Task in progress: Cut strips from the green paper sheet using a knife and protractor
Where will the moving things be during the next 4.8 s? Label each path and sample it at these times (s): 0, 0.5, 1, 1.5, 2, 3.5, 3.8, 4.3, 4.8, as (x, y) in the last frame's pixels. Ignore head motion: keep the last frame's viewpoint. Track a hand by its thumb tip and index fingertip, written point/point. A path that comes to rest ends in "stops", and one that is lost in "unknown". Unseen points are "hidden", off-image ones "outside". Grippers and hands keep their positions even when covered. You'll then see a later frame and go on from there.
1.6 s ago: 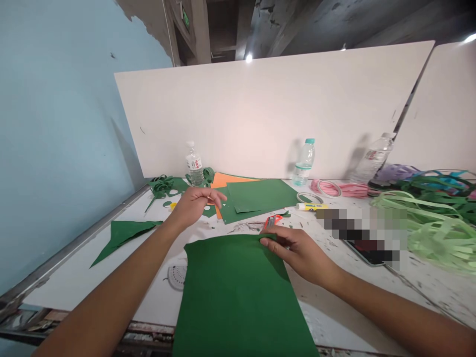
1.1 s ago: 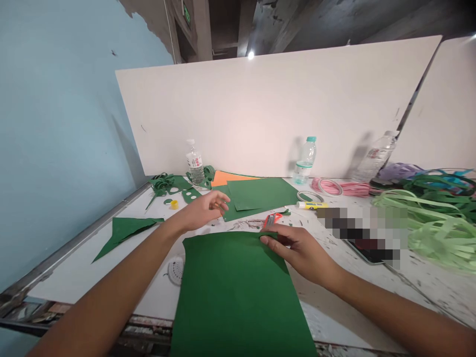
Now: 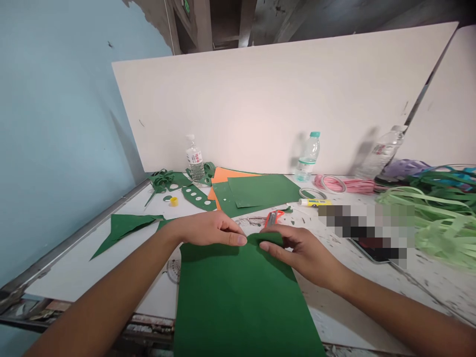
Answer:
large dark green paper sheet: (239, 297) (244, 294) (241, 298) (239, 310) (239, 313) (245, 349) (244, 354) (238, 346) (220, 291)
left hand: (250, 246)/(239, 254) (245, 241)/(222, 241) (237, 220)/(228, 238) (252, 256)/(222, 255) (250, 256)/(224, 258) (205, 316)/(216, 300) (215, 299)/(230, 283) (236, 278)/(248, 278) (246, 241)/(236, 244)
right hand: (261, 245)/(257, 245) (265, 236)/(267, 243) (265, 235)/(254, 236) (265, 246)/(253, 242) (264, 244)/(257, 252) (263, 292)/(262, 299) (261, 290)/(258, 298) (252, 270)/(250, 280) (248, 236)/(255, 249)

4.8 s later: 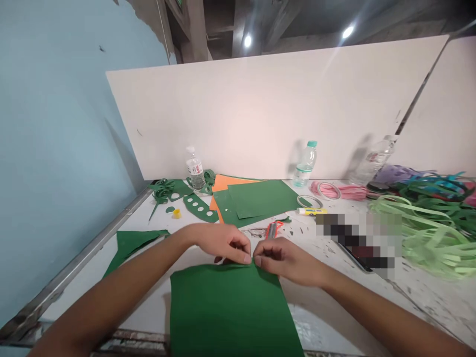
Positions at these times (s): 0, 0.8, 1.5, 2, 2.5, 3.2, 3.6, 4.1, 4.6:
large dark green paper sheet: (229, 312) (228, 286) (226, 290) (225, 292) stops
left hand: (250, 263)/(240, 263) (250, 251)/(237, 258) (249, 254)/(238, 260) stops
right hand: (251, 257)/(258, 267) (254, 242)/(259, 259) (254, 240)/(263, 262) (253, 241)/(261, 263) (252, 245)/(261, 262) (251, 247)/(261, 265) stops

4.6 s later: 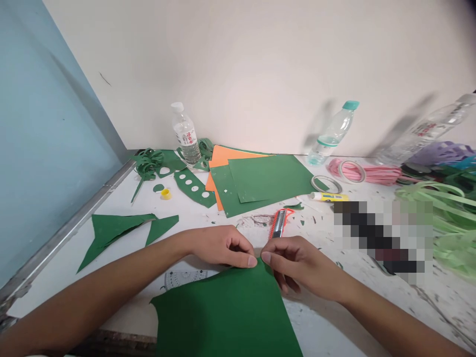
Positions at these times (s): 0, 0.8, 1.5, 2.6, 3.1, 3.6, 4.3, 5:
large dark green paper sheet: (225, 317) (224, 310) (224, 312) (230, 311) (231, 311) (234, 319) (246, 354) outside
left hand: (258, 269)/(240, 271) (254, 262)/(240, 267) (254, 264)/(235, 267) (250, 268)/(238, 267) (249, 263)/(234, 265) (234, 262)/(235, 269) (205, 283)/(214, 289) (238, 300)/(239, 313)
right hand: (260, 255)/(265, 271) (265, 247)/(274, 269) (261, 255)/(274, 276) (263, 250)/(273, 268) (262, 251)/(270, 270) (269, 256)/(279, 276) (286, 285)/(295, 305) (272, 301)/(271, 305)

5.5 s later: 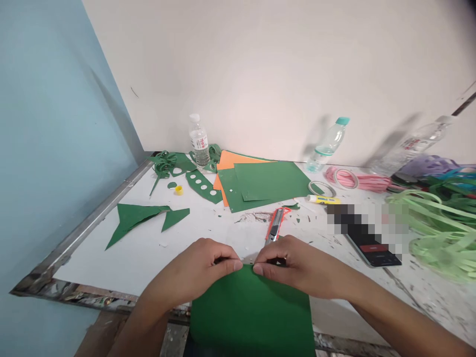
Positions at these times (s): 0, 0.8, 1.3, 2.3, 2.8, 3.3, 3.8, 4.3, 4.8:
large dark green paper sheet: (251, 311) (257, 307) (256, 304) (274, 303) (260, 295) (245, 290) (246, 286) stops
left hand: (241, 262)/(236, 281) (232, 253)/(232, 264) (218, 237)/(214, 252) (213, 233)/(214, 235) (221, 241)/(216, 253) (207, 235)/(203, 247) stops
right hand: (256, 267)/(270, 285) (263, 262)/(266, 273) (252, 254)/(251, 268) (257, 248)/(259, 260) (269, 242)/(274, 255) (283, 235)/(283, 246) (280, 234)/(278, 237) (280, 233)/(285, 245) (285, 225)/(282, 241)

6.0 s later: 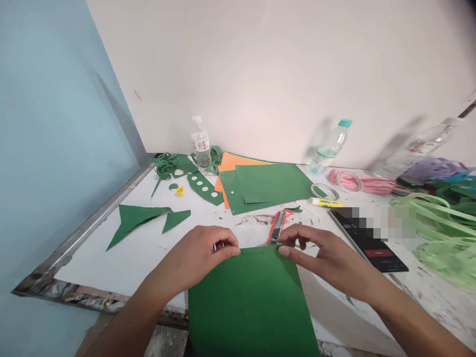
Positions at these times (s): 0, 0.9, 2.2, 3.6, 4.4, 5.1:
large dark green paper sheet: (248, 300) (255, 309) (249, 305) (252, 298) (251, 306) (257, 312)
left hand: (239, 248)/(240, 257) (248, 257)/(249, 271) (239, 251)/(235, 265) (212, 236)/(203, 254) (232, 250)/(235, 252) (269, 264)/(265, 281)
right hand: (279, 247)/(280, 250) (257, 257)/(258, 269) (275, 251)/(281, 266) (300, 234)/(302, 257) (289, 249)/(298, 267) (277, 258)/(279, 272)

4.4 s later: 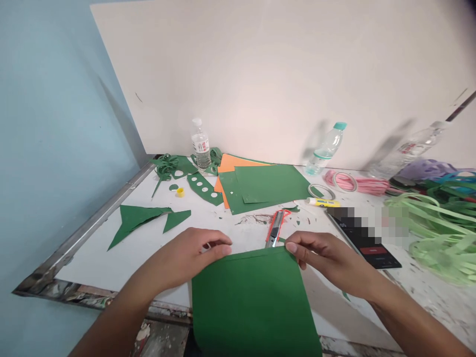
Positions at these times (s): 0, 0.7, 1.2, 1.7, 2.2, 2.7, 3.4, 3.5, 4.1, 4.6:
large dark green paper sheet: (251, 300) (257, 306) (256, 307) (264, 299) (267, 299) (264, 297) (261, 298) (260, 300) (260, 294) (262, 293)
left hand: (233, 247)/(236, 250) (268, 260)/(265, 277) (267, 259)/(266, 272) (241, 250)/(240, 265) (219, 243)/(220, 258) (219, 245)/(214, 258) (240, 247)/(243, 254) (247, 251)/(248, 265) (218, 239)/(210, 256) (210, 237)/(211, 248)
right hand: (287, 246)/(296, 264) (275, 255)/(277, 268) (274, 253)/(278, 266) (290, 240)/(294, 254) (300, 240)/(303, 254) (298, 242)/(301, 257) (294, 242)/(296, 254) (292, 243)/(294, 254) (302, 244)/(304, 256) (300, 240)/(301, 252)

